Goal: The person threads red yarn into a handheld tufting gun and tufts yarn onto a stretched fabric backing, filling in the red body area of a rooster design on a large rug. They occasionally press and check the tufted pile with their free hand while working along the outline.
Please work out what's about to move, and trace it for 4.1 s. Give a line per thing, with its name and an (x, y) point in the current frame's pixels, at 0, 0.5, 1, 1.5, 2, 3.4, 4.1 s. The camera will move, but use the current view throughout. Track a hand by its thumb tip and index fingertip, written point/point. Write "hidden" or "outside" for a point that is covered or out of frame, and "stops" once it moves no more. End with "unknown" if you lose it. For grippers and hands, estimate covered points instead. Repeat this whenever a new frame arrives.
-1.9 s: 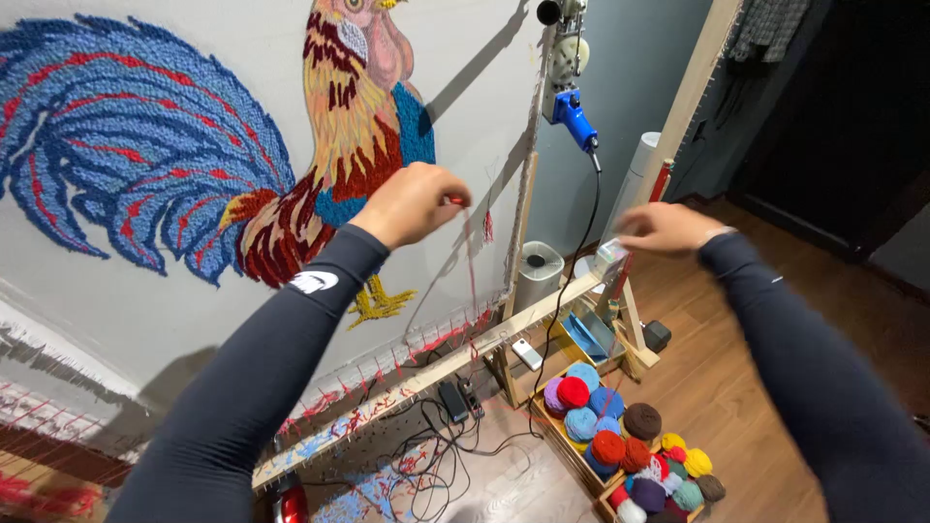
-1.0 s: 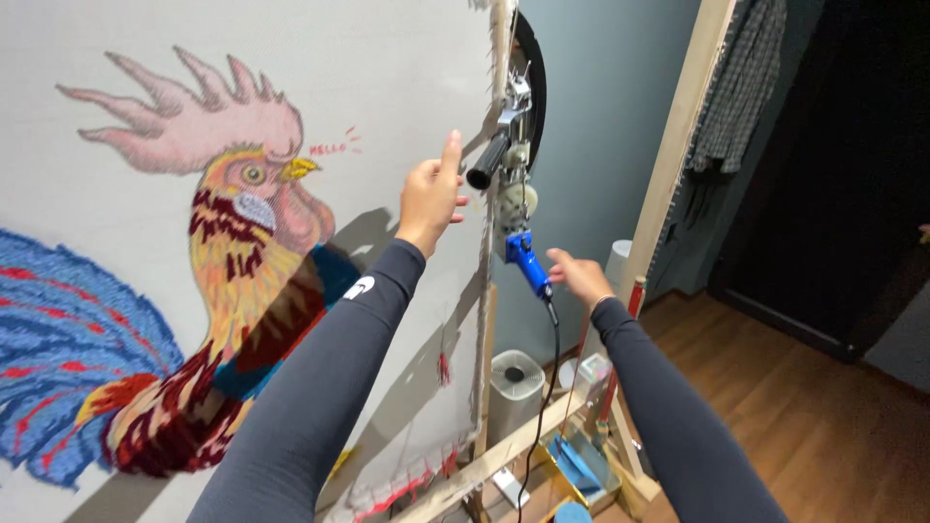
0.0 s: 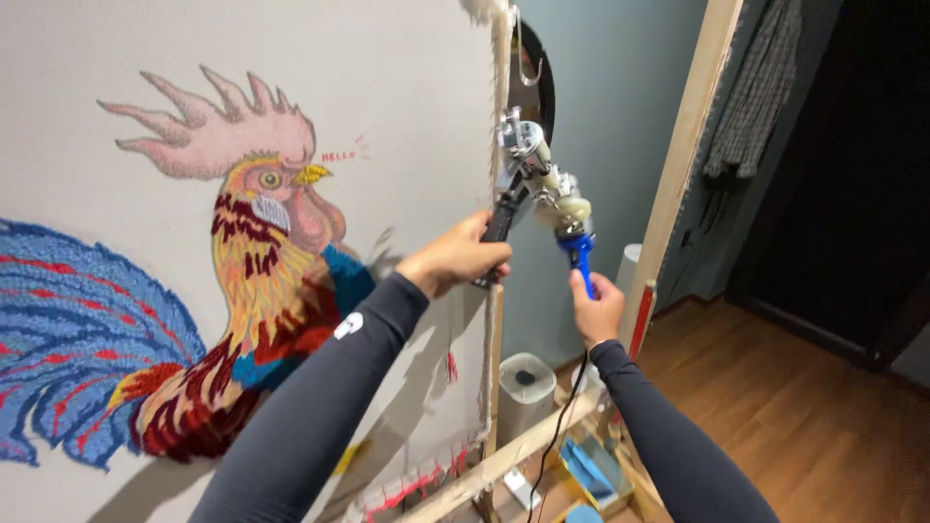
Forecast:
silver tufting gun with blue handle: (552, 196) (438, 288) (274, 431) outside outside outside outside
strand of red yarn: hidden (590, 377) (591, 375) (453, 479) outside outside (391, 483)
left hand: (515, 254)/(510, 247) (360, 330)/(354, 363) (206, 436)/(213, 424) (237, 507)/(250, 505) outside outside (403, 500)/(401, 477)
right hand: (573, 272)/(574, 282) (617, 336)/(606, 340) (609, 364)/(613, 348) (455, 477)/(457, 476) outside outside (395, 458)/(388, 460)

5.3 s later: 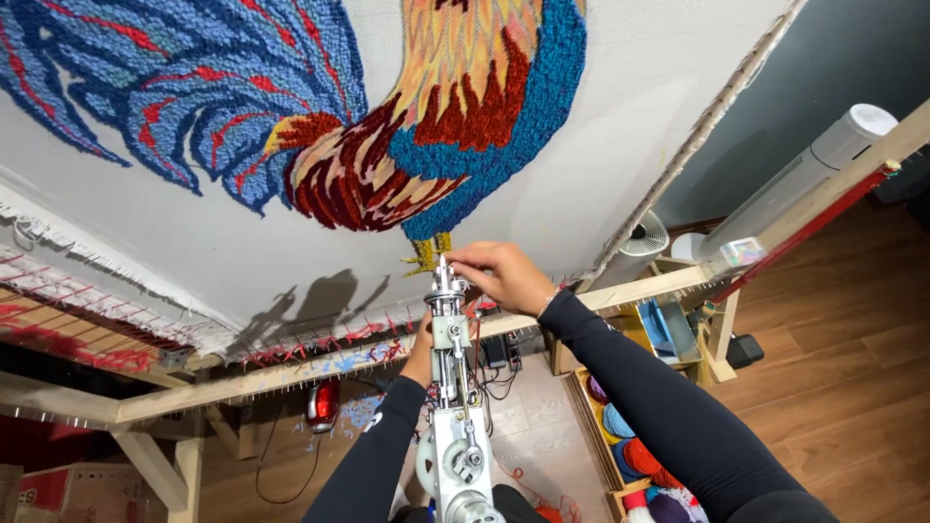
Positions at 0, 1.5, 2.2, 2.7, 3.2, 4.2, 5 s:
silver tufting gun with blue handle: (456, 407) (446, 419) (448, 424) (439, 424) (429, 425) (432, 432) (434, 423)
strand of red yarn: (474, 302) (452, 319) (460, 317) (452, 317) (437, 323) (430, 317) (427, 306)
wire yarn threader with red tassel: hidden (460, 312) (460, 319) (454, 323) (443, 319) (428, 301) hidden
left hand: (455, 326)/(454, 313) (459, 338)/(449, 323) (427, 324)/(444, 326) (419, 329)/(427, 326) (411, 323)/(433, 309) (413, 324)/(430, 316) (414, 334)/(414, 320)
right hand: (460, 265)/(449, 252) (432, 289)/(421, 286) (431, 299)/(414, 288) (442, 299)/(432, 293) (452, 323)/(446, 308) (442, 310)/(435, 295) (418, 296)/(412, 281)

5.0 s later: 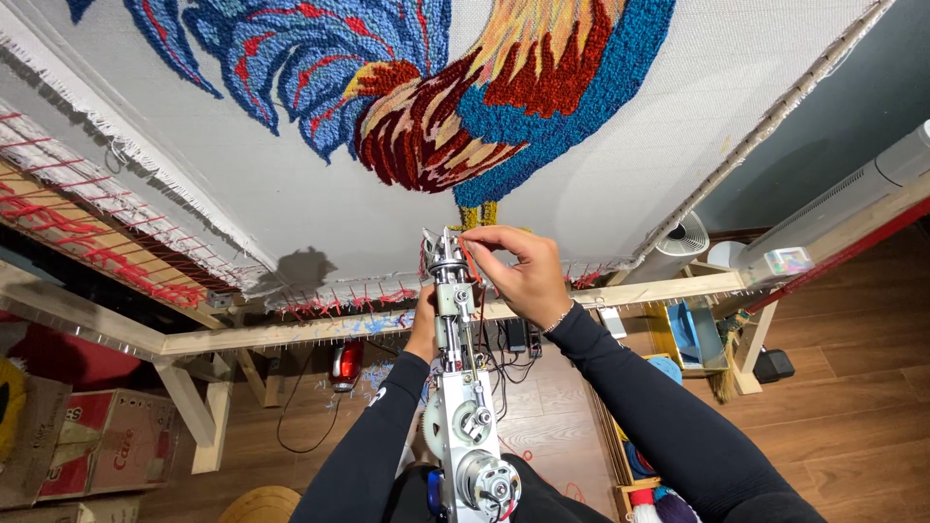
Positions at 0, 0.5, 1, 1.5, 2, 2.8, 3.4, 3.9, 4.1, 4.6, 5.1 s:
silver tufting gun with blue handle: (462, 385) (468, 390) (471, 391) (464, 391) (463, 383) (441, 374) (418, 369) (432, 367) (436, 362) (450, 370) (449, 370)
strand of red yarn: (472, 267) (480, 275) (478, 267) (484, 250) (483, 278) (460, 279) (420, 268) (428, 266) (439, 263) (449, 267) (492, 276)
wire yarn threader with red tassel: hidden hidden hidden (522, 255) (520, 290) (587, 284) (626, 211) stops
left hand: (451, 298)/(451, 286) (448, 290)/(459, 290) (467, 302)/(464, 287) (482, 299)/(483, 279) (473, 283)/(481, 265) (435, 285)/(441, 278) (429, 287)/(428, 278) (416, 281)/(437, 282) (431, 291)/(435, 286) (431, 288)/(443, 289) (421, 285)/(435, 289)
right hand: (476, 247)/(471, 232) (458, 242)/(441, 225) (471, 243)/(448, 241) (528, 256)/(526, 255) (529, 295)/(523, 295) (618, 210)/(609, 209) (684, 150)/(693, 150) (583, 187)/(582, 184) (467, 285)/(449, 266) (464, 295)/(449, 278) (567, 288)/(562, 295)

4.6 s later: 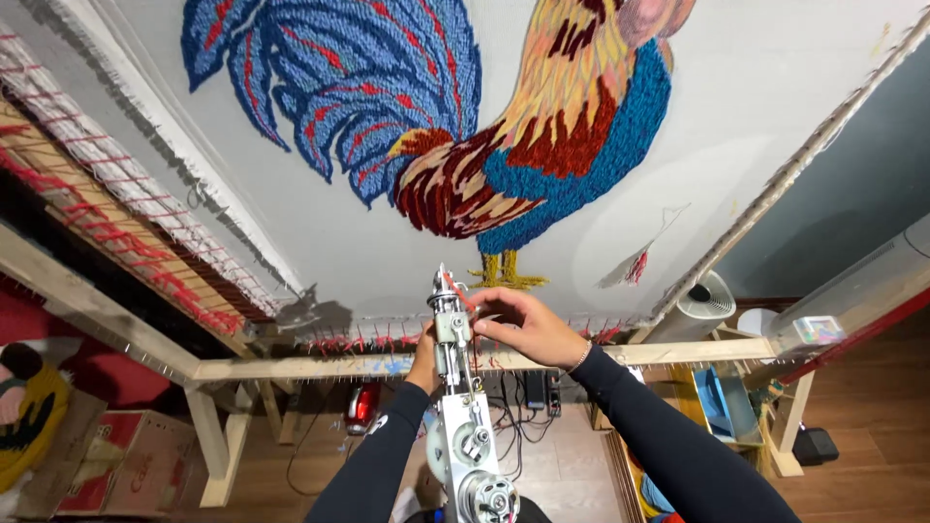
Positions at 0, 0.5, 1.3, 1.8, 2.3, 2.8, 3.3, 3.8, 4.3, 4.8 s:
silver tufting gun with blue handle: (462, 402) (461, 402) (464, 404) (465, 406) (464, 402) (472, 369) (512, 310) (522, 275) (582, 278) (588, 267)
strand of red yarn: (468, 301) (508, 313) (526, 315) (536, 318) (509, 339) (414, 268) (407, 241) (414, 218) (483, 179) (506, 154)
left hand: (450, 321)/(462, 323) (441, 318)/(453, 322) (433, 315)/(453, 321) (433, 317)/(452, 322) (432, 320)/(451, 325) (424, 325)/(427, 322) (437, 298)/(441, 305) (448, 273)/(452, 284) (486, 240)/(483, 239) (506, 240)/(512, 235)
right hand: (479, 324)/(466, 308) (579, 329)/(574, 335) (649, 333)/(645, 341) (665, 342)/(668, 352) (642, 351)/(635, 352) (536, 381)/(527, 360) (596, 389)/(571, 356) (586, 329)/(567, 333) (608, 363)/(602, 353) (574, 349)/(581, 329)

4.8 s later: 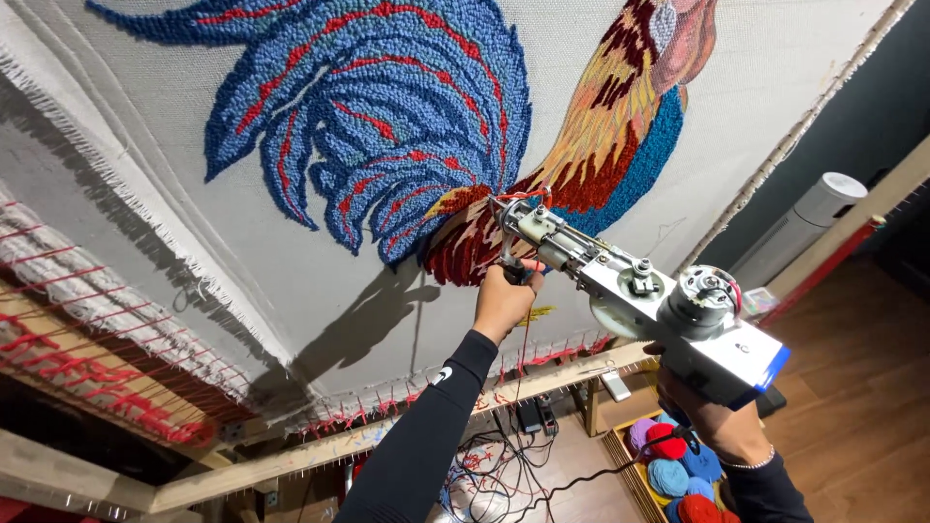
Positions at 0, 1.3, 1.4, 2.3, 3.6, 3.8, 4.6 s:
silver tufting gun with blue handle: (639, 291) (579, 273) (563, 265) (554, 262) (579, 278) (630, 284) (651, 287)
strand of red yarn: (529, 195) (491, 298) (489, 294) (499, 291) (515, 304) (512, 325) (527, 340)
left hand: (539, 278)/(541, 272) (513, 244)/(515, 240) (508, 239)/(507, 234) (511, 225)/(502, 221) (524, 258)/(521, 243) (546, 267)/(546, 272) (546, 279)/(556, 281)
right hand: (658, 374)/(654, 352) (608, 354)/(613, 317) (608, 352)/(608, 303) (600, 341)/(603, 296) (641, 357)/(641, 312) (681, 376)/(688, 350) (699, 379)/(684, 368)

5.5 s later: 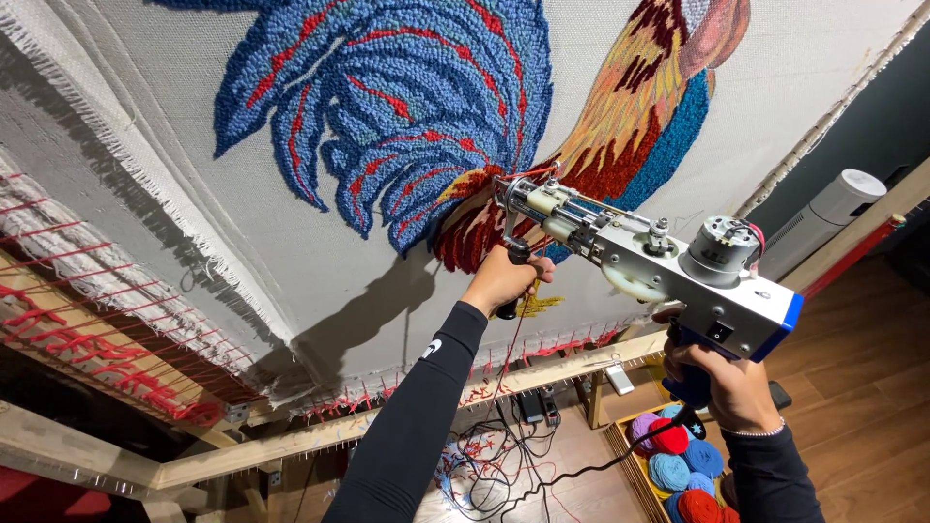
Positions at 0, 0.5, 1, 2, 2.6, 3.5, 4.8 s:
silver tufting gun with blue handle: (647, 261) (612, 254) (553, 264) (557, 262) (552, 260) (565, 262) (705, 274)
strand of red yarn: (520, 320) (510, 314) (488, 309) (497, 322) (504, 313) (513, 302) (574, 273)
left hand: (544, 264)/(548, 268) (541, 237)/(534, 251) (529, 230)/(520, 245) (495, 227)/(501, 220) (504, 218)/(492, 190) (502, 238)/(502, 218) (545, 238)/(546, 216)
right hand: (695, 352)/(682, 351) (643, 343)/(647, 313) (613, 332)/(616, 285) (600, 338)/(608, 297) (588, 339)/(589, 296) (625, 320)/(629, 279) (734, 371)/(735, 371)

